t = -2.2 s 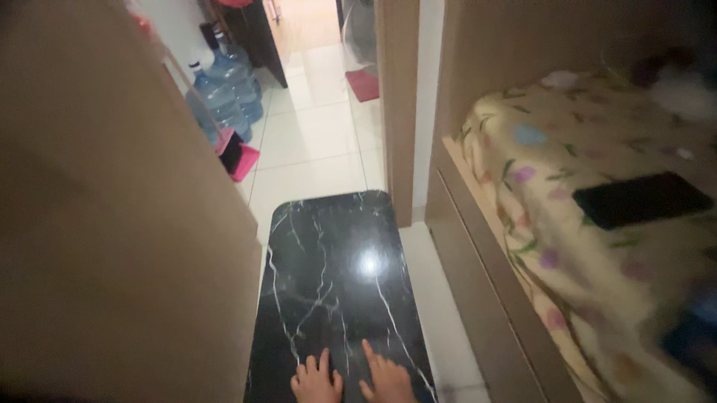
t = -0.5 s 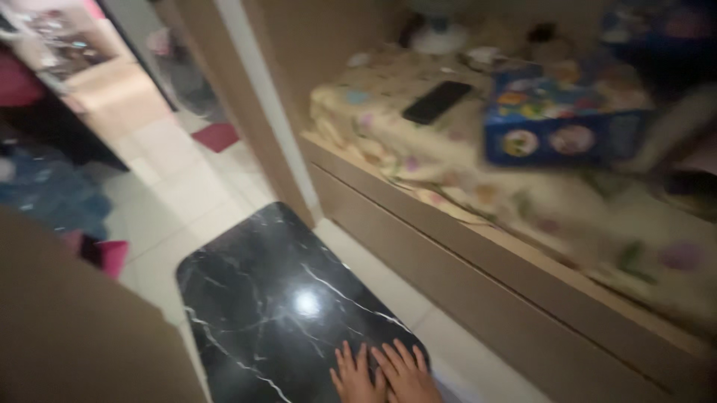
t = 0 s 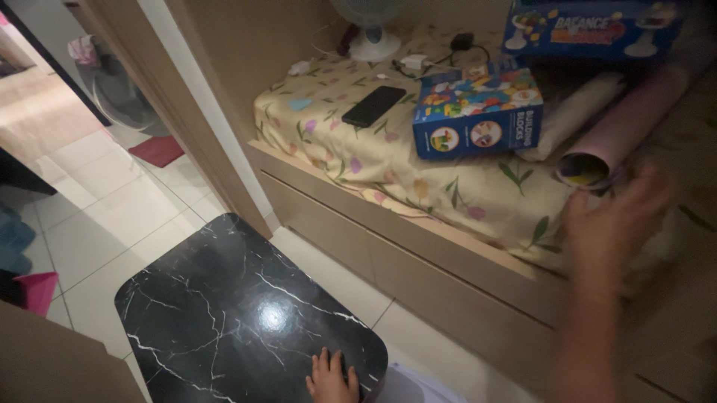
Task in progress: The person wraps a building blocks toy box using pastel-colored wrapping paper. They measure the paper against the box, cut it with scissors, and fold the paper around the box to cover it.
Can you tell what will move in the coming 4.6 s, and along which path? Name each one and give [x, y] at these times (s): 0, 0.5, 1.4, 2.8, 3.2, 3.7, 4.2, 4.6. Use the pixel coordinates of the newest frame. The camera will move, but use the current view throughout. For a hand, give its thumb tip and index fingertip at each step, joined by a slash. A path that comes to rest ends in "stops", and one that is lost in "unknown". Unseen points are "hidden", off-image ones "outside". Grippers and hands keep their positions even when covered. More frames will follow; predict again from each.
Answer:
pastel pink wrapping paper with white back: [633, 118] [626, 187] [208, 389] [259, 326] [272, 349] outside [288, 362] [299, 372]
left hand: [352, 370]/[337, 349] [356, 366]/[342, 347] outside/[257, 390] outside outside outside outside outside
right hand: [585, 190]/[655, 162] [605, 263]/[632, 237] outside [349, 354]/[337, 341] outside outside [409, 265]/[419, 267] [445, 280]/[454, 279]

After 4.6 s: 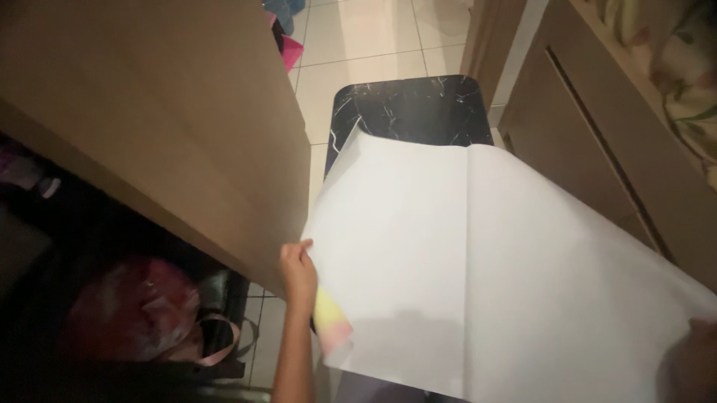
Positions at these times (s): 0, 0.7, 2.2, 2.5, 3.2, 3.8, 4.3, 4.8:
pastel pink wrapping paper with white back: [470, 269] [430, 244] [440, 231] [417, 227] [417, 222] [405, 221] [403, 228] [395, 226]
left hand: [302, 249]/[311, 243] [441, 256]/[432, 227] [302, 222]/[294, 202] [330, 217]/[318, 197] [418, 263]/[410, 229] [419, 261]/[409, 228] [423, 260]/[414, 226] [427, 261]/[418, 228]
right hand: [667, 324]/[675, 331] [574, 353]/[559, 348] [571, 262]/[600, 246] [542, 257]/[559, 233] [552, 257]/[560, 237] [479, 290]/[487, 258] outside outside

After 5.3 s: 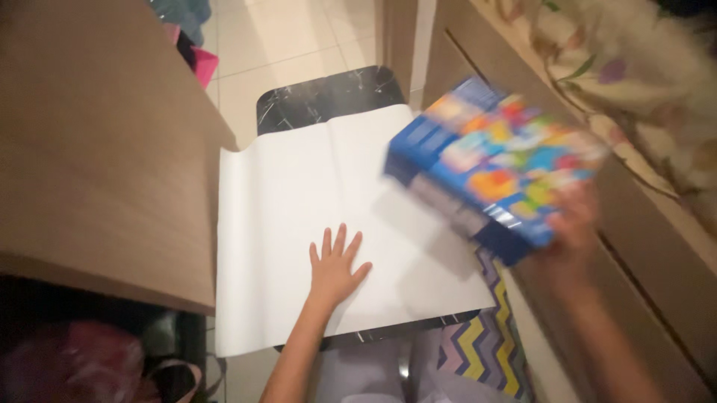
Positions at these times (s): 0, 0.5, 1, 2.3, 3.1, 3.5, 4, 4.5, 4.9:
blue building blocks toy box: [493, 168] [373, 234] [364, 241] [367, 233] [394, 226] [388, 227] [388, 227] [370, 217] [363, 209]
left hand: [369, 267]/[358, 234] [304, 286]/[291, 249] [303, 264]/[293, 240] [300, 267]/[288, 242] [297, 268]/[286, 242] [296, 268]/[285, 241] [287, 257]/[281, 230] [310, 269]/[292, 240] [303, 265]/[290, 238]
right hand: [511, 228]/[548, 212] [420, 263]/[427, 252] [388, 306]/[376, 262] [394, 289]/[381, 252] [428, 275]/[421, 232] [462, 251]/[448, 256] [444, 258]/[447, 255] [395, 262]/[411, 217] [388, 255]/[403, 209]

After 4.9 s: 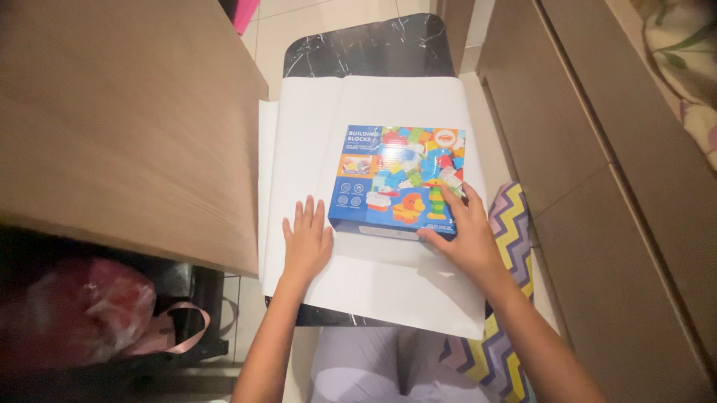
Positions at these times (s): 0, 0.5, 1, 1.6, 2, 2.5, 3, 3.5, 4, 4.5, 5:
pastel pink wrapping paper with white back: [364, 201] [368, 208] [377, 208] [385, 192] [384, 185] [370, 213] [364, 232] [357, 231] [354, 238] stops
blue building blocks toy box: [399, 181] [396, 188] [408, 200] stops
left hand: [328, 231]/[318, 202] [385, 231]/[377, 190] [348, 121]/[348, 108] [342, 85]/[343, 73] [319, 82]/[308, 68] [304, 122]/[301, 120] [321, 163]/[325, 151] [358, 170]/[363, 162] [366, 177]/[360, 175] [364, 189]/[364, 180] [386, 219]/[365, 175]
right hand: [420, 235]/[445, 187] [490, 154]/[483, 155] [487, 119]/[480, 119] [492, 105]/[493, 105] [502, 101]/[502, 98] [497, 133]/[493, 131] [493, 151]/[487, 141] [442, 329]/[426, 292] [442, 331]/[428, 303] [446, 322]/[434, 298] [441, 328]/[428, 298]

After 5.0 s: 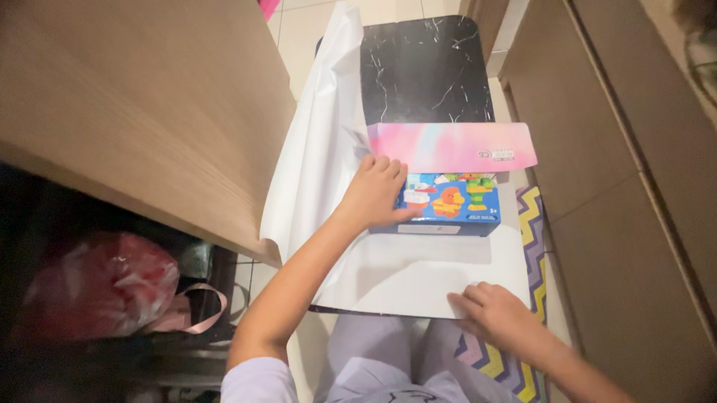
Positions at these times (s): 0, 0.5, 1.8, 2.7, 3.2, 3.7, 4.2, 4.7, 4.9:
pastel pink wrapping paper with white back: [381, 233] [379, 236] [374, 216] [384, 208] [386, 214] [384, 217] [341, 194] [341, 201] [344, 200]
blue building blocks toy box: [437, 201] [437, 201] [427, 194] [454, 189] [452, 172] [414, 173] [399, 179] [405, 179] [404, 183]
left hand: [416, 216]/[399, 171] [416, 220]/[399, 170] [402, 191]/[410, 156] [274, 222]/[289, 223] [327, 221]/[333, 225] [283, 230]/[291, 232] [209, 195]/[208, 204] [202, 143]/[195, 151] [202, 163]/[195, 169]
right hand: [461, 327]/[451, 296] [506, 323]/[479, 295] [432, 208]/[440, 155] [453, 216]/[444, 168] [445, 201]/[438, 151] [402, 209]/[390, 158] [394, 222]/[380, 175] [348, 227]/[345, 183] [343, 224]/[343, 179]

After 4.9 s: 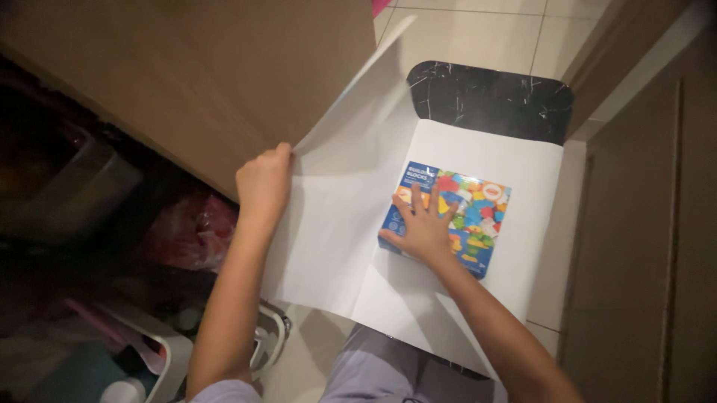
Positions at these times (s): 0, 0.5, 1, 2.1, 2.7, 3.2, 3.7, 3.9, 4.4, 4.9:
pastel pink wrapping paper with white back: [387, 218] [400, 220] [406, 224] [434, 230] [465, 231] [457, 234] [444, 241] [448, 234] [442, 233] [456, 238]
blue building blocks toy box: [446, 219] [463, 216] stops
left hand: [288, 156]/[283, 158] [286, 182]/[285, 177] [279, 185]/[279, 166] [437, 141]/[449, 118] [443, 118]/[440, 116] [443, 120]/[439, 117] [424, 140]/[432, 134] [429, 134]/[436, 127] [409, 135]/[422, 112] [390, 133]/[396, 119]
right hand: [381, 234]/[396, 196] [503, 201]/[517, 189] [551, 238]/[557, 244] [593, 172]/[598, 173] [604, 180]/[609, 180] [591, 198]/[594, 199] [597, 208]/[595, 206] [596, 179]/[648, 156] [507, 169]/[520, 130] [576, 171]/[590, 175]

